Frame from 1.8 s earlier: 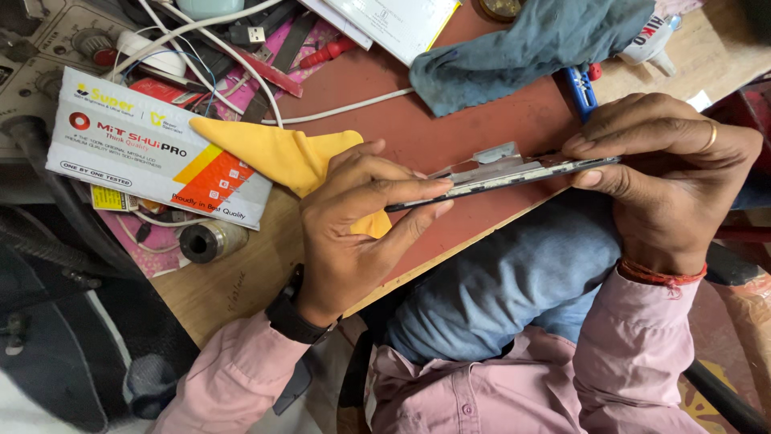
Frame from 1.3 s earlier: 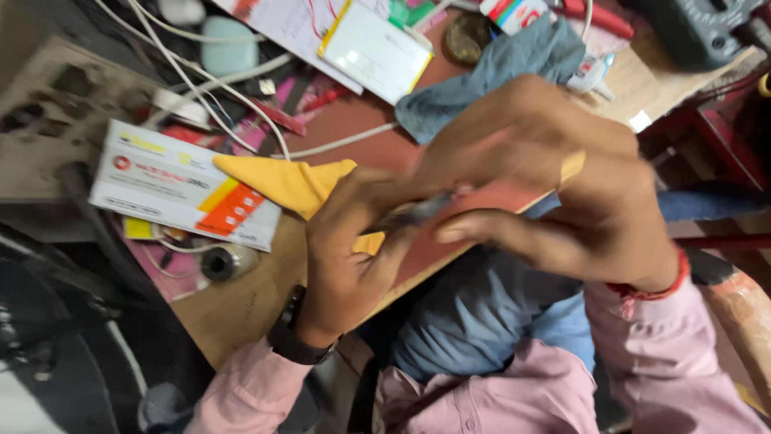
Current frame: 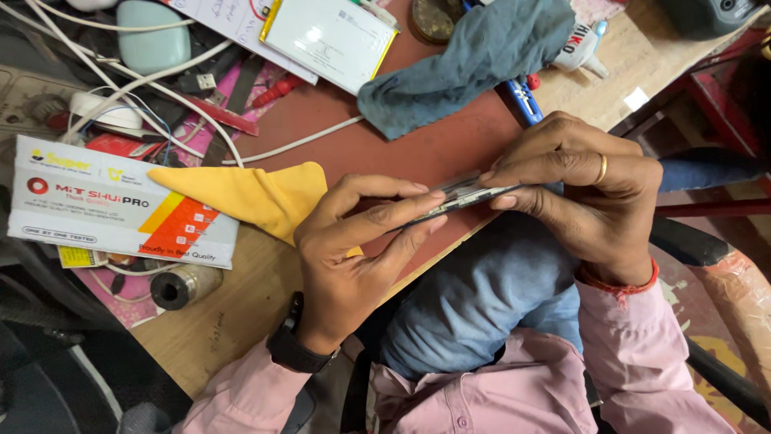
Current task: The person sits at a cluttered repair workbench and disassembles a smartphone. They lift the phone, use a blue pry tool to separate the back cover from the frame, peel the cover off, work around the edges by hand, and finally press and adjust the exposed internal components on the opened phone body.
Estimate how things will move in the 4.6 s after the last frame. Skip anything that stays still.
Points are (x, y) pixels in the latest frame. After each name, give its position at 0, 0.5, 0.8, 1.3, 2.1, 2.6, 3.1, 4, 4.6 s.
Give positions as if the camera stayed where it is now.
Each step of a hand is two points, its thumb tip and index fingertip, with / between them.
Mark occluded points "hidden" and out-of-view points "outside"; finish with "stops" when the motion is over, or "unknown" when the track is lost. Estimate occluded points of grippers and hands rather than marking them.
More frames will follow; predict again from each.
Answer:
opened smartphone: (460, 200) (457, 204) (443, 209) (443, 207) (450, 217) (444, 210) (455, 203) (494, 188) (496, 188)
left hand: (432, 225)/(432, 193) (432, 226)/(432, 194) (429, 228)/(426, 199) (414, 232)/(411, 208) (415, 240)/(419, 221) (412, 243)/(419, 221) (417, 233)/(416, 206) (469, 205)/(467, 185) (468, 206)/(468, 187)
right hand: (494, 199)/(497, 171) (492, 203)/(498, 173) (494, 203)/(501, 171) (502, 205)/(504, 173) (501, 227)/(508, 197) (470, 234)/(495, 200) (594, 180)/(604, 155) (530, 196)/(542, 155) (489, 200)/(550, 176)

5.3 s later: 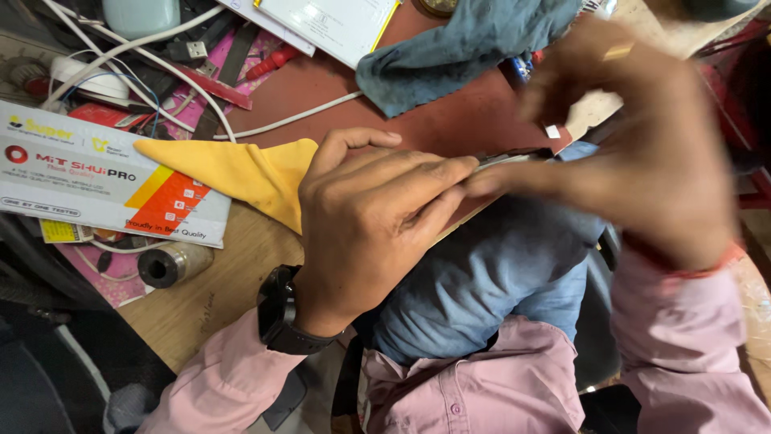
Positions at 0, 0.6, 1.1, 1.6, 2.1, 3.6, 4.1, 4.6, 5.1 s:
opened smartphone: (488, 163) (489, 165) (489, 165) (492, 170) (486, 162) (440, 175) (423, 178) (422, 183) (412, 192)
left hand: (459, 183)/(462, 163) (458, 183)/(462, 163) (462, 182)/(466, 162) (458, 184)/(464, 160) (461, 178)/(465, 157) (378, 208)/(377, 185) (377, 205)/(374, 183) (374, 204)/(370, 186) (367, 211)/(373, 186)
right hand: (482, 184)/(527, 113) (469, 185)/(523, 73) (655, 115)/(650, 126) (468, 194)/(507, 149) (663, 99)/(655, 103) (436, 184)/(505, 161) (465, 178)/(519, 150) (391, 196)/(439, 157) (367, 207)/(399, 171)

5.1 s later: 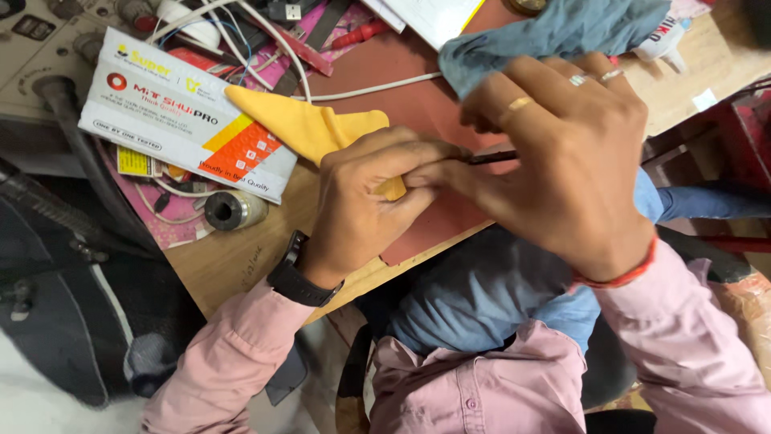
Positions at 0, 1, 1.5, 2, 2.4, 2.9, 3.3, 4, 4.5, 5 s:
left hand: (434, 175)/(450, 148) (449, 174)/(454, 149) (454, 173)/(457, 152) (470, 171)/(474, 150) (470, 176)/(473, 150) (438, 179)/(473, 150) (445, 175)/(463, 152) (439, 177)/(460, 155) (466, 170)/(470, 151) (330, 100)/(345, 85)
right hand: (441, 167)/(488, 130) (521, 173)/(532, 134) (499, 169)/(504, 138) (498, 167)/(507, 138) (500, 169)/(509, 138) (503, 170)/(511, 138) stops

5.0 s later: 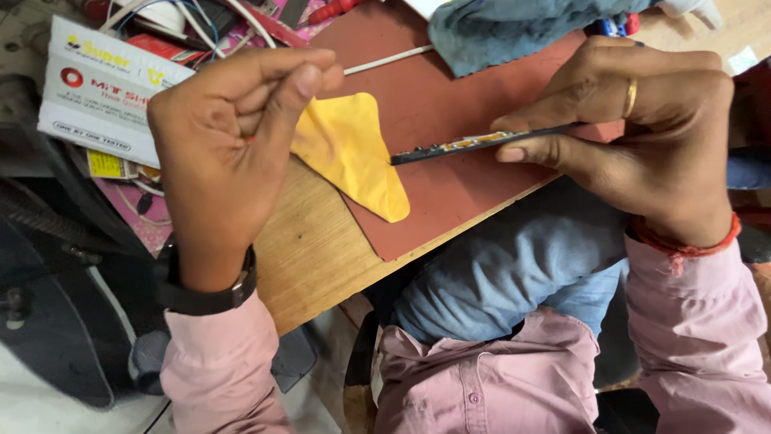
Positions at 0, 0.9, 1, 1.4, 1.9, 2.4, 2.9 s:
opened smartphone: (484, 141) (488, 159) (478, 140) (477, 122) (478, 113) (469, 120) (478, 121)
left hand: (303, 86)/(321, 67) (367, 192)/(361, 141) (375, 204)/(375, 128) (406, 210)/(382, 97) (418, 185)/(402, 90) (419, 186)/(421, 107) (421, 186)/(461, 109)
right hand: (509, 158)/(515, 118) (523, 201)/(496, 179) (510, 191)/(488, 165) (521, 182)/(500, 164) (521, 131)/(516, 121) (499, 96)/(486, 70) (488, 92)/(482, 65)

